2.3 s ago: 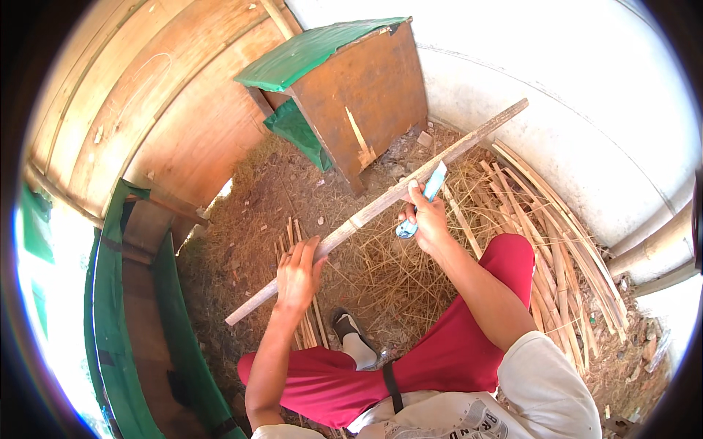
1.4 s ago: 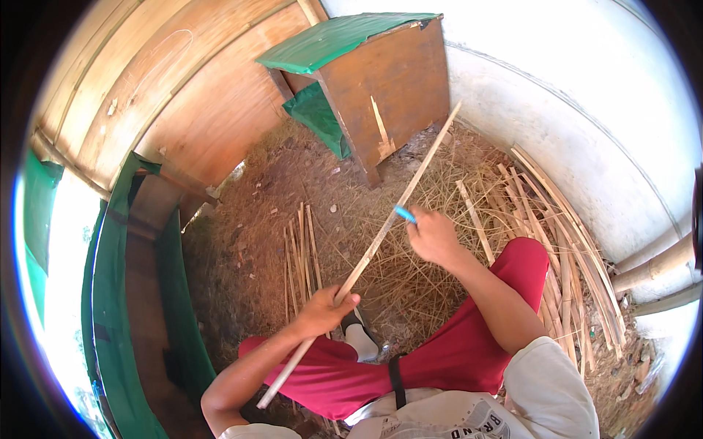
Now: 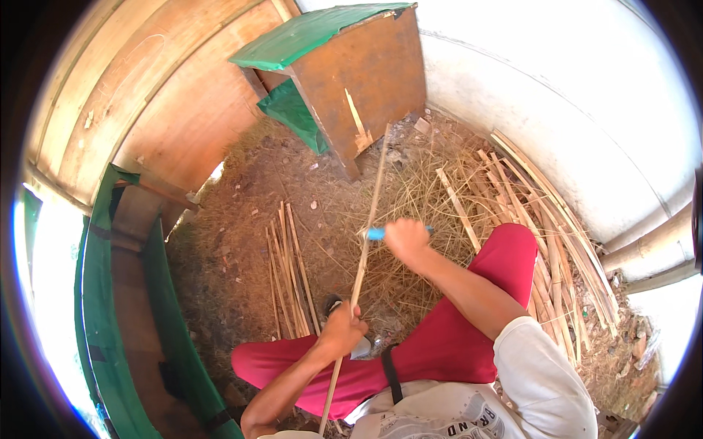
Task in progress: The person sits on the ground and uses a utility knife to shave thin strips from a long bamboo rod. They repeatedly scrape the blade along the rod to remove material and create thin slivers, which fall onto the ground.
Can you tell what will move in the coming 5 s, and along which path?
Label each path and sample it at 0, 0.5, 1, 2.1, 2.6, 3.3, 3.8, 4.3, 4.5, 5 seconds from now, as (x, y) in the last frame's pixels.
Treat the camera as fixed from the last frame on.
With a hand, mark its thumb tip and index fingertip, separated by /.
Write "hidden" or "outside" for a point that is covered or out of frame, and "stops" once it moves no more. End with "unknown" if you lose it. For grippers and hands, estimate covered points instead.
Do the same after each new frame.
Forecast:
long bamboo strip: (360, 274) (372, 294) (378, 321) (356, 261) (344, 265) (350, 263) (350, 265) (352, 262) (353, 262) (373, 259)
blue utility knife: (387, 234) (413, 216) (430, 213) (401, 218) (401, 218) (401, 215) (403, 217) (410, 212) (407, 214) (399, 221)
left hand: (364, 326)/(356, 318) (354, 388)/(344, 380) (342, 437)/(331, 431) (366, 330)/(354, 322) (361, 329)/(349, 322) (364, 329)/(352, 323) (363, 331)/(351, 325) (365, 329)/(352, 323) (365, 329)/(353, 322) (379, 308)/(373, 301)
right hand: (400, 234)/(404, 236) (420, 221)/(422, 223) (432, 214)/(434, 216) (384, 203)/(375, 221) (385, 217)/(373, 216) (381, 217)/(372, 216) (385, 218)/(374, 222) (392, 219)/(384, 225) (386, 215)/(381, 220) (375, 221)/(385, 228)

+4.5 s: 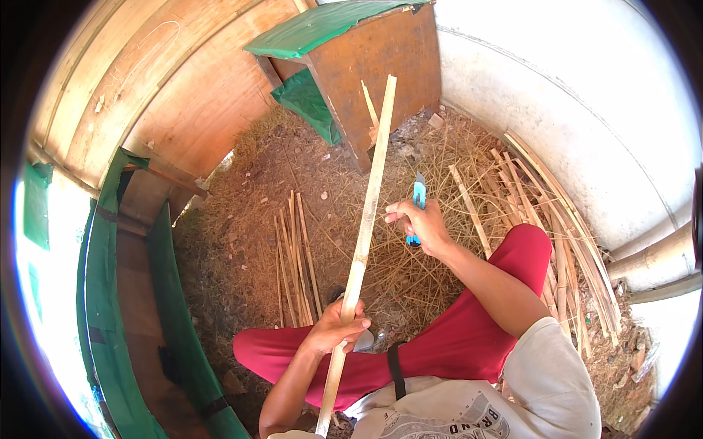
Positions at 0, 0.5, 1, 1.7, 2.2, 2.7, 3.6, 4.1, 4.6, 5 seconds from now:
long bamboo strip: (361, 254) (382, 251) (364, 250) (364, 265) (369, 287) (366, 309) (340, 279) (357, 273) (358, 259) (361, 259)
blue utility knife: (417, 207) (409, 215) (404, 211) (395, 234) (411, 214) (425, 211) (430, 190) (405, 216) (396, 232) (385, 258)
left hand: (371, 322)/(358, 314) (386, 302)/(380, 294) (375, 291)/(360, 307) (360, 310)/(353, 312) (356, 352)/(350, 351) (338, 405)/(330, 405) (309, 401)/(289, 393) (344, 358)/(334, 362) (354, 328)/(345, 332) (363, 310)/(354, 318)
right hand: (397, 208)/(391, 213) (385, 214)/(395, 221) (404, 218)/(410, 217) (406, 232)/(410, 237) (418, 219)/(421, 223) (431, 210)/(434, 213) (433, 201)/(440, 202) (411, 223)/(414, 222) (407, 238)/(408, 237) (395, 260)/(399, 260)

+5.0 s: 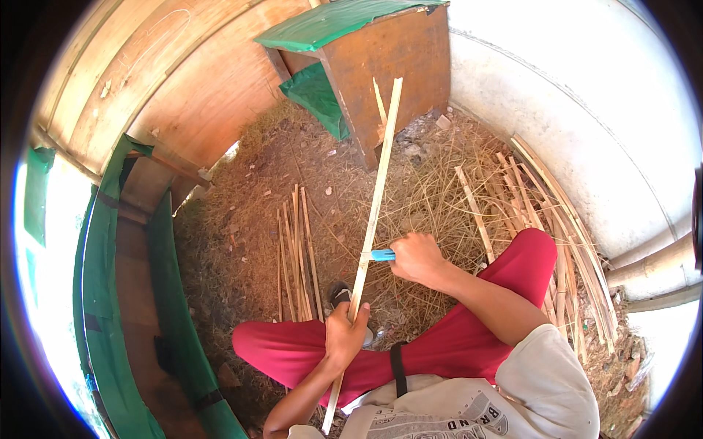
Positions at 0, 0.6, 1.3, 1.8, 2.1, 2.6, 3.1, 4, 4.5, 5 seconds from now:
long bamboo strip: (366, 256) (367, 276) (374, 305) (369, 324) (341, 307) (365, 268) (369, 262) (371, 267) (374, 285) (373, 310)
blue utility knife: (390, 256) (397, 238) (428, 212) (438, 222) (444, 211) (400, 238) (392, 251) (394, 254) (408, 224) (431, 214)
left hand: (366, 306)/(357, 315) (367, 321)/(358, 320) (344, 401)/(337, 398) (318, 425)/(311, 422) (307, 419)/(299, 415) (355, 336)/(348, 337) (370, 289)/(363, 305) (374, 297)/(370, 309) (374, 340)/(368, 347) (337, 409)/(324, 409)
right hand: (400, 258)/(403, 258) (401, 243)/(406, 246) (433, 214)/(436, 217) (446, 223)/(448, 225) (445, 215)/(447, 217) (406, 245)/(406, 244) (405, 255)/(406, 255) (406, 255)/(409, 256) (420, 224)/(423, 227) (435, 213)/(438, 217)

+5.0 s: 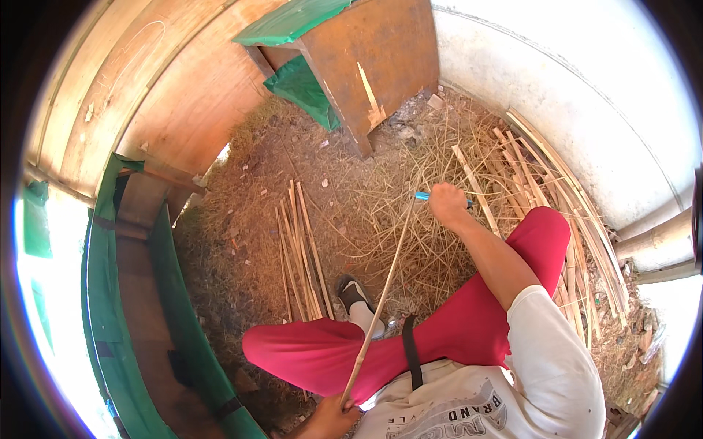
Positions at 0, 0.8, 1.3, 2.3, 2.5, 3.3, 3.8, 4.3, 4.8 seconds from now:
long bamboo strip: (381, 303) (370, 273) (389, 253) (373, 245) (371, 251) (389, 283) (381, 308) (351, 282) (370, 256)
blue utility knife: (432, 198) (431, 179) (412, 203) (392, 242) (394, 239) (424, 192) (442, 188) (402, 221) (390, 255)
left hand: (354, 408)/(342, 408) (359, 359)/(347, 362) (386, 339)/(374, 321) (388, 298)/(375, 304) (384, 302)/(373, 305) (373, 368)/(368, 369) (340, 419)/(335, 421) (356, 388)/(348, 391) (375, 321)/(371, 323)
right hand: (436, 196)/(439, 200) (431, 191)/(437, 194) (411, 211)/(417, 212) (404, 245)/(410, 245) (401, 237)/(407, 240) (426, 195)/(429, 199) (445, 189)/(449, 191) (389, 232)/(401, 234) (400, 258)/(404, 256)

